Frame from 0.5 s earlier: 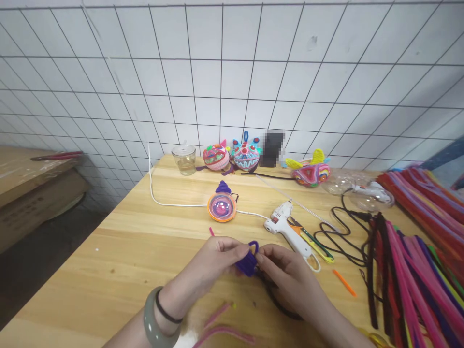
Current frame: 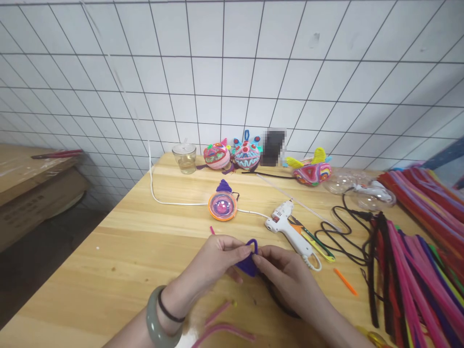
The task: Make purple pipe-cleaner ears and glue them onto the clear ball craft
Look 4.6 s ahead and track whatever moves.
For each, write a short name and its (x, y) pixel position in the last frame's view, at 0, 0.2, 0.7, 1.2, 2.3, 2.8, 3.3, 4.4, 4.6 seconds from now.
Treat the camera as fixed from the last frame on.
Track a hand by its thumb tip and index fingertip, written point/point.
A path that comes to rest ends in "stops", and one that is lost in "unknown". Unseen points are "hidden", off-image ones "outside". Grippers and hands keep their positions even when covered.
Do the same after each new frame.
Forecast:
purple pipe-cleaner ear: (248, 263) (249, 262) (249, 263) (251, 262) (243, 269) (243, 269) (243, 270) (247, 282) (247, 275)
left hand: (257, 248)/(257, 258) (256, 249)/(257, 254) (258, 254)/(256, 259) (257, 250)/(258, 256) (252, 265)/(259, 260) (255, 269)/(260, 263) (254, 273)/(258, 271) (253, 289)/(259, 245) (255, 289)/(257, 239)
right hand: (251, 256)/(247, 263) (252, 255)/(247, 264) (254, 257)/(253, 271) (254, 253)/(253, 267) (262, 274)/(243, 270) (263, 277)/(247, 275) (258, 282)/(245, 282) (249, 270)/(250, 277) (252, 265)/(255, 274)

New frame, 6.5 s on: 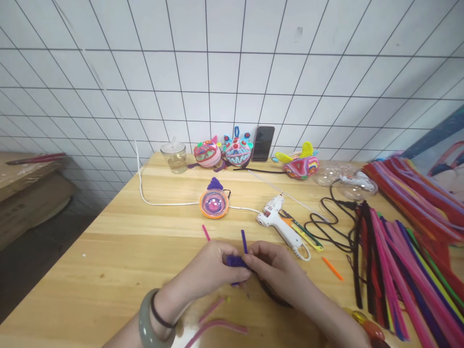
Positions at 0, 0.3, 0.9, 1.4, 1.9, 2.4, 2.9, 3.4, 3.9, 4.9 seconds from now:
purple pipe-cleaner ear: (236, 264) (239, 269) (236, 279) (237, 275) (237, 261) (237, 253) (237, 259) (239, 257) (236, 257) (232, 257)
left hand: (251, 274)/(248, 280) (256, 284)/(251, 285) (248, 298)/(250, 295) (251, 292)/(250, 293) (249, 273)/(249, 274) (246, 262)/(243, 257) (248, 269)/(248, 257) (250, 249)/(249, 251) (249, 250)/(244, 253) (242, 246)/(244, 253)
right hand: (242, 255)/(247, 269) (254, 244)/(254, 250) (253, 270)/(244, 259) (252, 273)/(246, 277) (255, 269)/(238, 262) (247, 254)/(244, 264) (249, 256)/(251, 272) (248, 247)/(253, 272) (244, 254)/(241, 267) (250, 258)/(242, 251)

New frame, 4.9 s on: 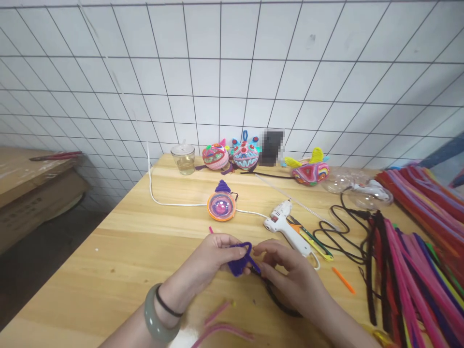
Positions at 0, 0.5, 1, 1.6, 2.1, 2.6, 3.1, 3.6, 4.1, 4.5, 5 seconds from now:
purple pipe-cleaner ear: (240, 260) (239, 262) (239, 265) (240, 266) (243, 266) (244, 264) (244, 264) (244, 269) (243, 263) (243, 262) (247, 261)
left hand: (251, 250)/(252, 257) (254, 255)/(254, 260) (257, 260)/(257, 258) (258, 265)/(257, 261) (257, 270)/(255, 249) (259, 261)/(255, 236) (257, 259)/(254, 234) (259, 260)/(253, 235) (258, 278)/(253, 238) (257, 275)/(252, 238) (260, 274)/(254, 241)
right hand: (257, 262)/(250, 254) (260, 269)/(247, 265) (260, 268)/(251, 276) (258, 271)/(249, 275) (254, 268)/(253, 271) (252, 263)/(254, 267) (251, 262)/(255, 263) (256, 257)/(247, 260) (254, 262)/(247, 268) (253, 260)/(247, 267) (257, 258)/(256, 265)

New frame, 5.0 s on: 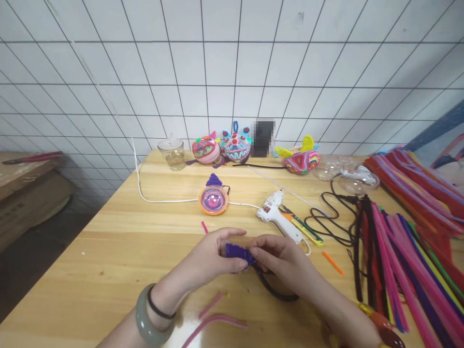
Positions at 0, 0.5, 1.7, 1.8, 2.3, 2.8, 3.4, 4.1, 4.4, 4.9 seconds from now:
purple pipe-cleaner ear: (239, 253) (238, 253) (234, 250) (236, 251) (237, 260) (235, 257) (234, 254) (236, 251) (233, 240) (235, 241)
left hand: (251, 265)/(246, 233) (251, 265)/(247, 238) (250, 259)/(250, 245) (250, 256)/(250, 244) (250, 254)/(250, 257) (249, 257)/(248, 256) (247, 254)/(246, 253) (252, 253)/(248, 258) (247, 241)/(242, 242) (246, 243)/(248, 245)
right hand: (248, 249)/(248, 257) (246, 251)/(243, 260) (246, 253)/(241, 243) (247, 252)/(243, 243) (247, 251)/(243, 254) (246, 254)/(250, 264) (246, 254)/(248, 265) (249, 249)/(252, 260) (248, 255)/(243, 260) (247, 250)/(245, 254)

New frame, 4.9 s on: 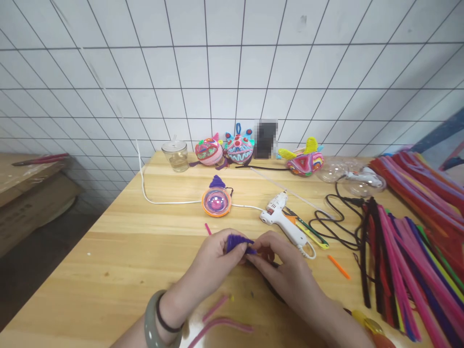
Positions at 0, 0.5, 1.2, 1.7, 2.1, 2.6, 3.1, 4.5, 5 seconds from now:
purple pipe-cleaner ear: (239, 244) (239, 243) (237, 244) (237, 243) (238, 245) (241, 247) (240, 247) (241, 259) (244, 261)
right hand: (251, 253)/(250, 257) (258, 258)/(248, 259) (259, 263)/(250, 266) (257, 263)/(248, 264) (252, 259)/(249, 265) (254, 253)/(254, 253) (249, 249)/(250, 248) (249, 249)/(253, 268) (250, 252)/(258, 274)

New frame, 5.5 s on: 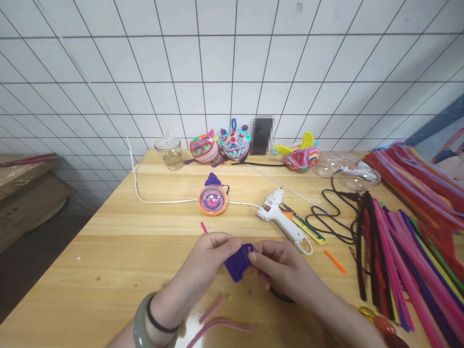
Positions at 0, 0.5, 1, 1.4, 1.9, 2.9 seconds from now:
purple pipe-cleaner ear: (239, 262) (238, 254) (224, 239) (222, 236) (220, 234) (240, 250)
white hot glue gun: (276, 213) (276, 213) (274, 212) (274, 211) (292, 202) (277, 222)
left hand: (246, 240)/(248, 254) (254, 254)/(255, 251) (236, 234)/(237, 234) (234, 235)/(236, 229) (232, 230)/(233, 228) (242, 251)/(257, 241)
right hand: (246, 252)/(256, 274) (247, 247)/(254, 270) (280, 225)/(277, 216) (290, 227)/(280, 209) (294, 217)/(290, 208) (252, 241)/(259, 230)

